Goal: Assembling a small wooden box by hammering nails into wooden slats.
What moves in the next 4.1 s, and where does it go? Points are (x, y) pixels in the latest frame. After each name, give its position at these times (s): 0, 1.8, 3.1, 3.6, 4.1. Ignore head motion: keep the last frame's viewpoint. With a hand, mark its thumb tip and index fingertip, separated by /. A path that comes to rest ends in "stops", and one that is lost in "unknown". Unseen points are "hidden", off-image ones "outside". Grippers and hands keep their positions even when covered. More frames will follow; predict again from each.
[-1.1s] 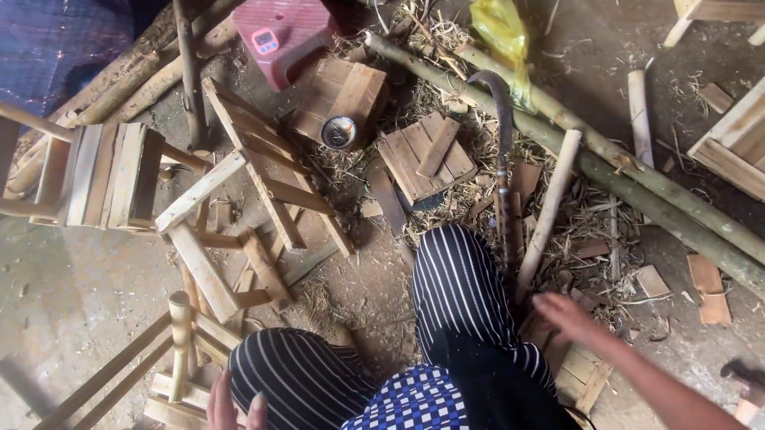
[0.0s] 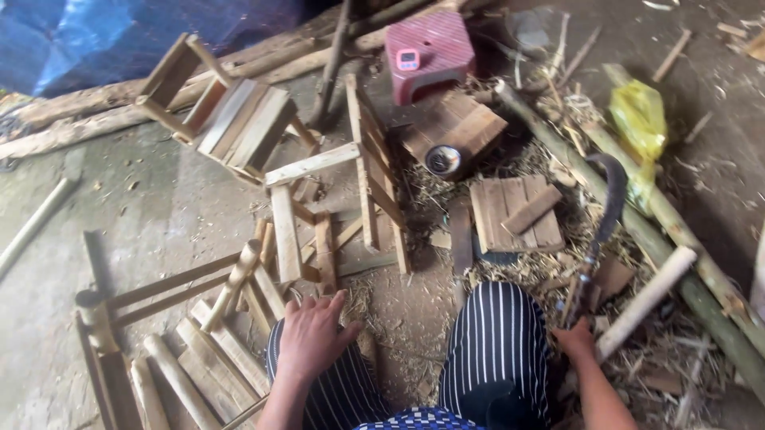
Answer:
curved billhook knife: (594, 248) (706, 344) (755, 365) hidden hidden
square slatted wooden panel with frame: outside outside outside outside (571, 255)
left hand: (362, 323)/(339, 287) outside (483, 421)/(468, 429) (445, 409)/(437, 409) (364, 278)/(355, 279)
right hand: (553, 329)/(581, 320) (611, 429)/(605, 423) outside outside (594, 261)/(575, 242)

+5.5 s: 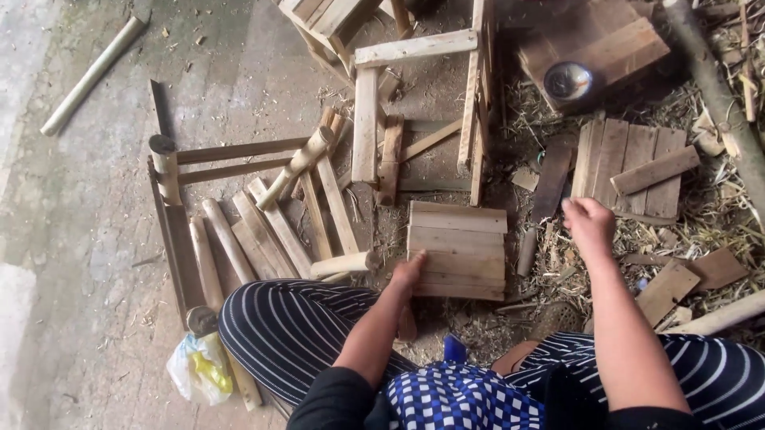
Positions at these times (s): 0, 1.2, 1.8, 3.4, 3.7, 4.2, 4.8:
square slatted wooden panel with frame: (457, 251) (464, 240) (460, 238) (467, 246) (468, 244) stops
short narrow wood scrap: hidden (587, 332) (587, 332) (668, 283) (629, 265) stops
left hand: (428, 252)/(418, 264) (407, 236)/(403, 249) (401, 239)/(391, 243) (403, 246)/(403, 242) (401, 244)/(398, 244) (396, 242)/(392, 243) (395, 233)/(392, 237)
right hand: (565, 202)/(570, 201) (686, 284)/(686, 278) (623, 289)/(620, 303) (665, 271)/(667, 265) (646, 324)/(671, 334) (622, 348)/(633, 346) outside

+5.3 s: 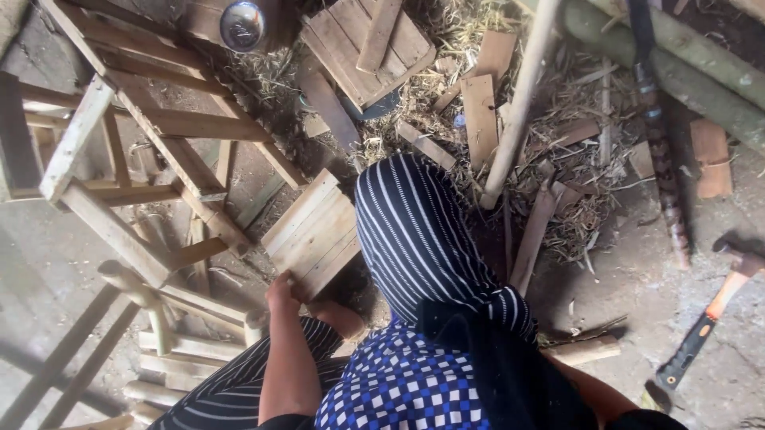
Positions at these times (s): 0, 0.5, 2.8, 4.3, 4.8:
square slatted wooden panel with frame: (314, 235) (312, 240) (318, 283) (301, 214) (301, 212)
claw hammer with black grip: (712, 313) (712, 313) (508, 202) (309, 236) (277, 270)
left hand: (286, 269)/(283, 277) (281, 272)/(277, 284) (291, 290)/(296, 292) (288, 265)/(268, 264) (314, 258)/(320, 269)
right hand: (515, 342)/(518, 345) (546, 342)/(551, 340) (487, 157)/(496, 169) (346, 206)/(354, 211) (333, 235)/(363, 247)

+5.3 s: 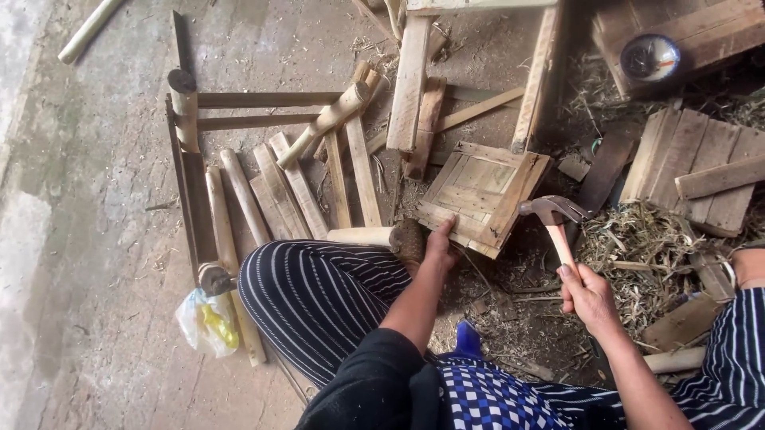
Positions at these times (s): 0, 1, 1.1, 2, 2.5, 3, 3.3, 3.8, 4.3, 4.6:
square slatted wooden panel with frame: (483, 197) (499, 203) (496, 207) (506, 220) (494, 219) (485, 210) (476, 223) (478, 242) (459, 245) (471, 236)
claw hammer with black grip: (571, 272) (610, 272) (623, 273) (647, 274) (636, 275) (606, 279) (602, 275) (598, 273) (582, 268) (549, 264)
left hand: (452, 215)/(450, 219) (467, 220)/(462, 213) (461, 225)/(456, 218) (459, 228)/(457, 220) (451, 223)/(454, 220) (446, 217)/(439, 212) (436, 229)/(433, 222) (435, 242)/(433, 242) (420, 240)/(418, 240) (434, 234)/(431, 235)
right hand: (562, 267)/(556, 281) (610, 267)/(591, 274) (626, 267)/(604, 274) (654, 265)/(626, 273) (642, 268)/(615, 275) (603, 267)/(589, 276) (598, 264)/(584, 275) (594, 260)/(582, 270) (577, 252)/(567, 265) (538, 250)/(533, 262)

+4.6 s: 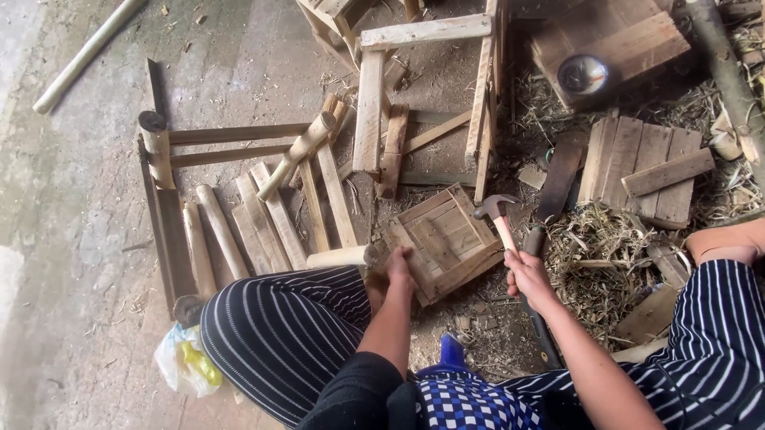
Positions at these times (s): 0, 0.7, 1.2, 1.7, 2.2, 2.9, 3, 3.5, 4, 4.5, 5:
square slatted wooden panel with frame: (445, 244) (451, 240) (480, 229) (544, 236) (537, 251) (550, 242) (550, 240) (549, 229) (555, 212) (547, 221) (506, 242)
claw hammer with black grip: (518, 263) (576, 260) (587, 259) (608, 269) (644, 254) (648, 264) (646, 262) (638, 263) (645, 269) (643, 265) (611, 265)
left hand: (409, 244)/(407, 246) (405, 232)/(401, 230) (440, 240)/(434, 241) (472, 243)/(475, 238) (469, 241)/(469, 236) (479, 232)/(497, 234) (477, 230)/(496, 232) (480, 222)/(503, 216) (491, 246)/(497, 233) (491, 245)/(492, 242) (453, 244)/(452, 242)
right hand: (506, 251)/(503, 263) (585, 239)/(566, 251) (599, 243)/(575, 252) (628, 244)/(600, 256) (646, 246)/(640, 237) (650, 245)/(645, 252) (650, 247)/(644, 252) (641, 258)/(640, 254) (655, 251)/(646, 254) (641, 247)/(641, 254) (599, 247)/(604, 257)

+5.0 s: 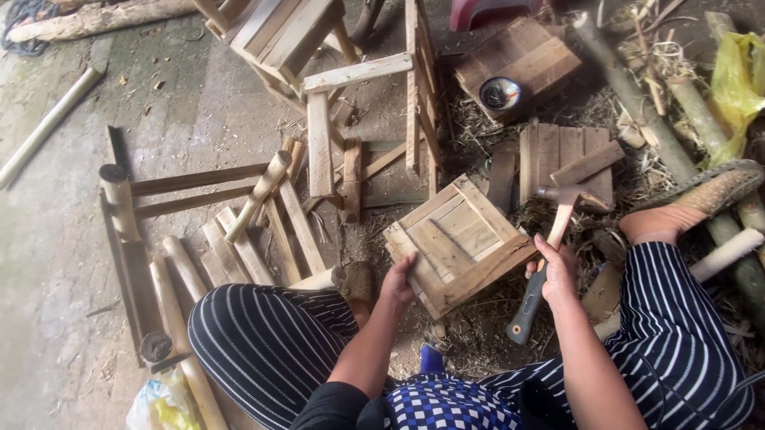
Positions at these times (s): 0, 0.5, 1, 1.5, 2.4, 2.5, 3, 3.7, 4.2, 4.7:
square slatted wooden panel with frame: (459, 245) (410, 249) (405, 219) (403, 221) (403, 223) (403, 224) (399, 221) (399, 221) (396, 217) (417, 233)
claw hammer with black grip: (550, 251) (541, 243) (501, 246) (483, 236) (471, 231) (469, 232) (478, 231) (473, 204) (481, 205) (514, 244)
left hand: (413, 255)/(414, 254) (377, 258)/(375, 259) (378, 237)/(374, 239) (380, 242)/(375, 244) (381, 242)/(375, 246) (380, 241)/(374, 244) (377, 240)/(371, 244) (377, 240)/(371, 246) (377, 236)/(371, 240) (380, 244)/(379, 246)
right hand: (537, 236)/(544, 245) (535, 228)/(533, 240) (492, 243)/(491, 260) (475, 232)/(475, 254) (461, 226)/(465, 243) (460, 229)/(463, 248) (470, 232)/(471, 242) (468, 197)/(463, 217) (474, 198)/(472, 211) (508, 232)/(507, 242)

